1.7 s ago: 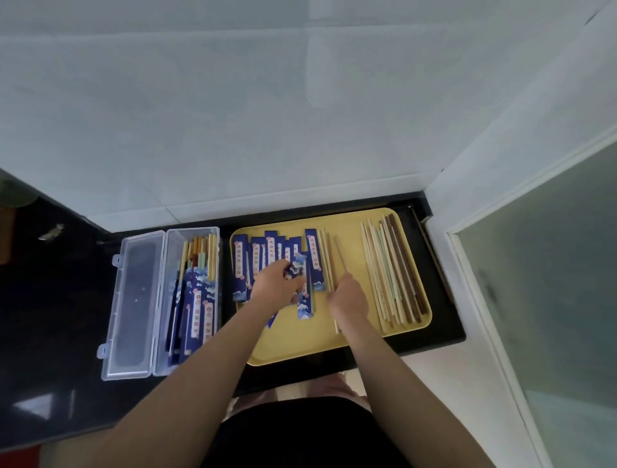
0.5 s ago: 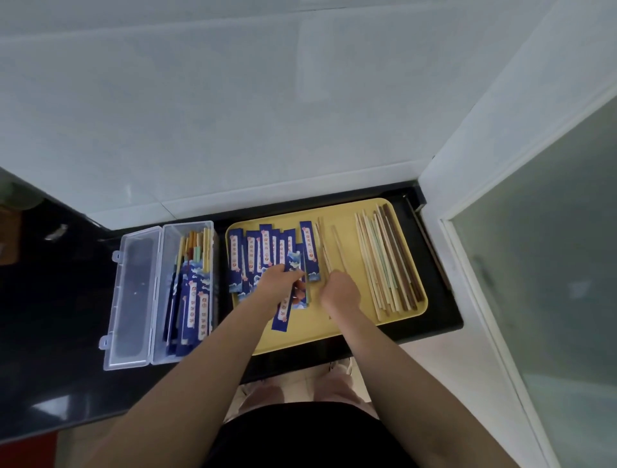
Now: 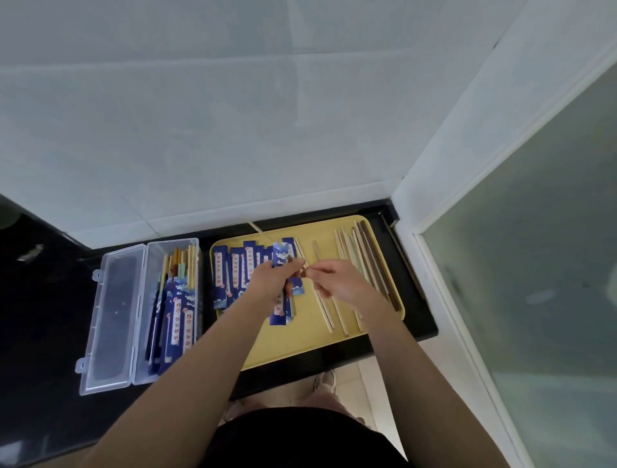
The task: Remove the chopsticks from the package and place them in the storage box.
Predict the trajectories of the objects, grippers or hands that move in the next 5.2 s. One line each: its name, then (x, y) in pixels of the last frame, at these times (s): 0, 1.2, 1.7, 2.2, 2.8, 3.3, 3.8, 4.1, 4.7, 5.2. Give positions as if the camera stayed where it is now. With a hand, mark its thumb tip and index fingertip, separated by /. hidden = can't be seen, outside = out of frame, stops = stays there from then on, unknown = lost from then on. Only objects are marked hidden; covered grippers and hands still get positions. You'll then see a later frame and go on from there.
blue paper chopstick sleeve: (280, 285) (285, 282) (287, 278) (283, 294) (276, 309) (305, 307) (315, 307) (336, 285) (355, 270) (346, 262)
tan wooden chopstick: (287, 255) (349, 239) (349, 236) (308, 254) (283, 268) (312, 267) (321, 266) (343, 245) (341, 226) (356, 251)
tan wooden chopstick: hidden hidden hidden hidden hidden (344, 277) (349, 272) (340, 264) (385, 236) (414, 210)
left hand: (302, 260)/(298, 271) (289, 291)/(282, 296) (290, 286)/(283, 292) (301, 262)/(303, 271) (281, 282)/(286, 288) (310, 283)/(312, 287) (319, 282)/(320, 285) (343, 261)/(348, 264) (351, 243)/(356, 243) (343, 263)/(352, 266)
right hand: (309, 273)/(305, 275) (377, 215)/(363, 221) (378, 211)/(364, 216) (321, 238)/(314, 244) (340, 282)/(340, 274) (350, 289)/(351, 286) (342, 293)/(345, 295) (349, 280)/(346, 280) (370, 240)/(362, 240) (437, 192)/(422, 205)

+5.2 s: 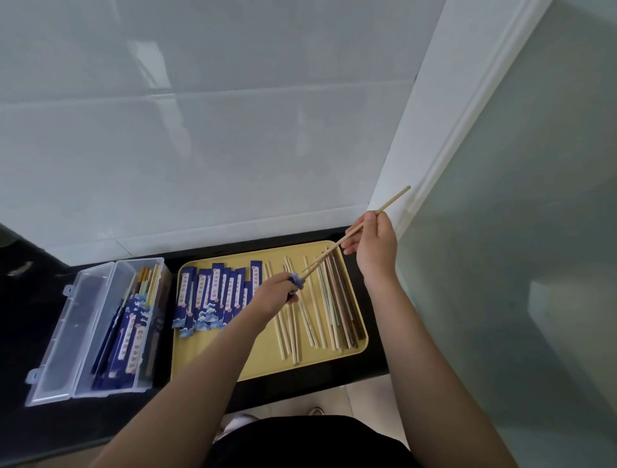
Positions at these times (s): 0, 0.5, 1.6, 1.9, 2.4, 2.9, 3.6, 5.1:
blue paper chopstick sleeve: (293, 283) (288, 305) (169, 318) (124, 340) (109, 361) (106, 344) stops
blue paper chopstick sleeve: hidden hidden hidden hidden (224, 289) (224, 289) (248, 283) (233, 327)
tan wooden chopstick: (307, 272) (312, 274) (182, 270) (129, 291) (123, 290) (125, 298) stops
tan wooden chopstick: (355, 231) (333, 252) (185, 270) (132, 290) (127, 290) (128, 299) stops
pale bamboo chopstick: hidden hidden hidden (259, 302) (259, 302) (259, 302) (259, 302) (277, 284)
left hand: (292, 284)/(302, 287) (298, 279)/(310, 287) (176, 277)/(177, 287) (138, 303)/(130, 296) (128, 306)/(125, 294) (187, 311)/(193, 299) (199, 305)/(187, 288) (249, 301)/(246, 307)
right hand: (374, 212)/(359, 225) (339, 235)/(330, 238) (207, 279)/(204, 279) (178, 294)/(176, 295) (183, 320)/(206, 310) (222, 311)/(223, 315) (241, 300)/(242, 305) (278, 307)/(282, 302)

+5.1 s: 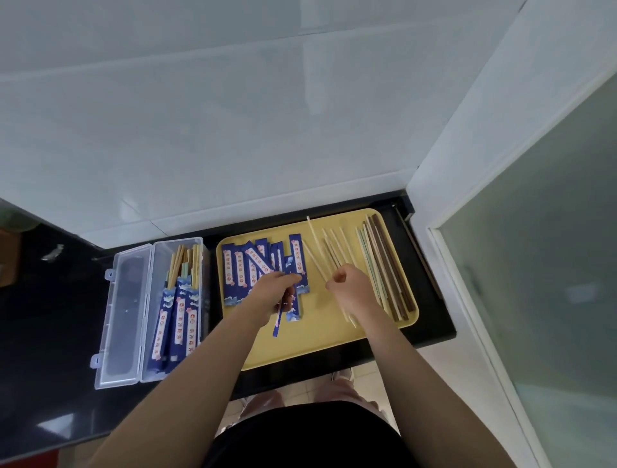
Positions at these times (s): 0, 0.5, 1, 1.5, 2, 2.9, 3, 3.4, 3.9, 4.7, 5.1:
blue paper chopstick sleeve: (281, 304) (276, 271) (267, 283) (276, 289) (282, 303) (300, 283) (307, 283) (285, 295) (285, 301) (289, 294) (255, 304)
pale bamboo chopstick: (326, 261) (288, 241) (381, 204) (335, 209) (301, 257) (296, 238) (301, 238) (310, 257) (316, 274) (318, 255) (279, 256)
pale bamboo chopstick: (326, 280) (326, 280) (326, 280) (326, 280) (331, 280) (334, 262) (340, 255) (362, 245) (365, 233) (327, 248) (292, 251)
left hand: (299, 280)/(297, 286) (283, 237)/(294, 239) (267, 228)/(297, 280) (286, 241)/(298, 286) (295, 272)/(299, 278) (299, 256)/(306, 260) (306, 257)/(313, 260) (300, 271)/(304, 273) (300, 281)/(300, 273) (307, 265)/(314, 272) (275, 266)/(277, 271)
right hand: (329, 284)/(332, 279) (336, 245)/(334, 239) (381, 202)/(369, 205) (338, 205)/(327, 213) (342, 282)/(342, 284) (349, 271)/(345, 265) (352, 262)/(346, 258) (376, 239)/(368, 237) (380, 221)/(370, 223) (327, 241)/(367, 203) (306, 239)/(313, 214)

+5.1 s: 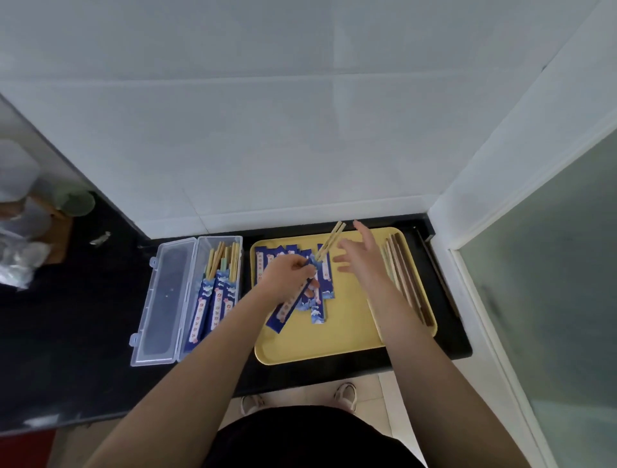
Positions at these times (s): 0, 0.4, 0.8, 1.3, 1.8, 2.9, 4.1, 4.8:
blue paper chopstick sleeve: (291, 298) (218, 312) (205, 324) (203, 328) (198, 317) stops
blue paper chopstick sleeve: (288, 264) (288, 264) (288, 264) (283, 262) (298, 250) (311, 306) (334, 272) (323, 271)
pale bamboo chopstick: (317, 256) (224, 269) (212, 270) (208, 265) hidden hidden hidden hidden
pale bamboo chopstick: (321, 257) (227, 269) (215, 269) (212, 264) hidden hidden hidden hidden
pale bamboo chopstick: hidden hidden (373, 283) (373, 283) (373, 283) (376, 281) (365, 256) (372, 221)
left hand: (312, 265)/(314, 270) (222, 277)/(220, 285) (217, 299)/(220, 272) (214, 282)/(213, 266) (273, 267)/(278, 246) (334, 288)/(323, 271) (353, 245)/(356, 250) (332, 223)/(350, 263)
right hand: (341, 243)/(348, 223) (267, 270)/(262, 273) (220, 309)/(226, 267) (275, 274)/(284, 257) (314, 267)/(310, 270) (372, 303)/(376, 295) (359, 244)/(346, 240) (372, 216)/(366, 214)

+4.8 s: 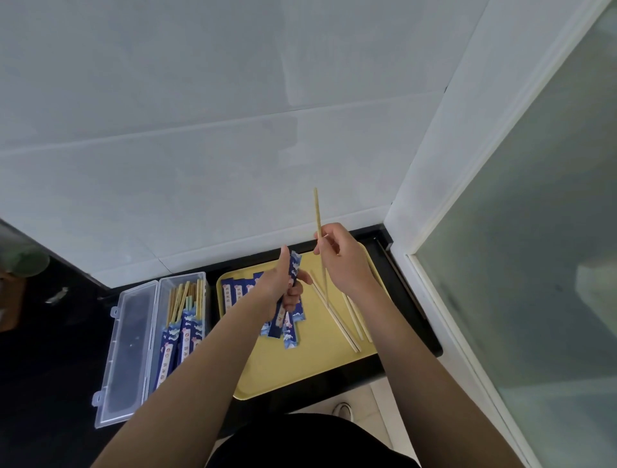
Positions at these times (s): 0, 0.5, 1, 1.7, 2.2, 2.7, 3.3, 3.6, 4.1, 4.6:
blue paper chopstick sleeve: (284, 295) (284, 313) (282, 320) (285, 306) (276, 322) (277, 329) (288, 310) (287, 323) (283, 339) (305, 320)
pale bamboo chopstick: (321, 241) (347, 227) (350, 228) (308, 265) (301, 285) (296, 290) (288, 268) (292, 282) (290, 295) (307, 278)
light wooden chopstick: (337, 314) (337, 314) (337, 314) (337, 314) (337, 314) (332, 304) (300, 285) (327, 297) stops
pale bamboo chopstick: (334, 315) (334, 315) (334, 315) (334, 315) (334, 315) (334, 315) (334, 315) (334, 315) (339, 309) (309, 300)
left hand: (287, 247)/(309, 283) (300, 274)/(313, 290) (300, 282)/(318, 301) (308, 269)/(315, 283) (298, 286)/(303, 300) (293, 295)/(300, 306) (291, 276)/(299, 280) (293, 288)/(299, 291) (291, 301)/(296, 305) (309, 287)/(318, 290)
right hand: (321, 236)/(316, 235) (354, 217)/(348, 212) (358, 216)/(353, 210) (320, 251)/(328, 238) (336, 288)/(333, 284) (339, 310)/(340, 312) (329, 295)/(325, 293) (335, 312)/(336, 313) (350, 317)/(356, 305) (324, 309)/(322, 312)

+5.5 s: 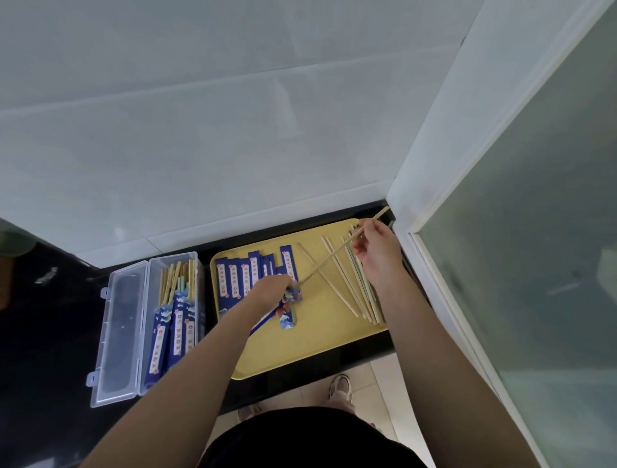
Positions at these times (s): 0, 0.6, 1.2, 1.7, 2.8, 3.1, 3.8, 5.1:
blue paper chopstick sleeve: (274, 310) (274, 308) (256, 311) (173, 331) (160, 342) stops
blue paper chopstick sleeve: (289, 267) (289, 267) (289, 267) (289, 267) (289, 267) (289, 267) (289, 267) (332, 288)
pale bamboo chopstick: (298, 285) (301, 275) (284, 267) (172, 282) (166, 297) stops
light wooden chopstick: (329, 281) (329, 281) (329, 281) (329, 281) (329, 281) (318, 275) (334, 272) (335, 253)
pale bamboo chopstick: (342, 246) (320, 257) (289, 266) (179, 280) (170, 297) stops
left hand: (290, 289)/(293, 298) (290, 281)/(296, 295) (276, 272)/(280, 284) (171, 283)/(177, 295) (242, 287)/(243, 269) (265, 306)/(251, 282) (297, 296)/(283, 281) (341, 295)/(326, 287)
right hand: (365, 224)/(356, 224) (337, 236)/(331, 237) (315, 235)/(310, 233) (214, 278)/(213, 277) (285, 296)/(302, 286) (335, 295)/(353, 275) (340, 286)/(343, 288) (337, 275)/(337, 282)

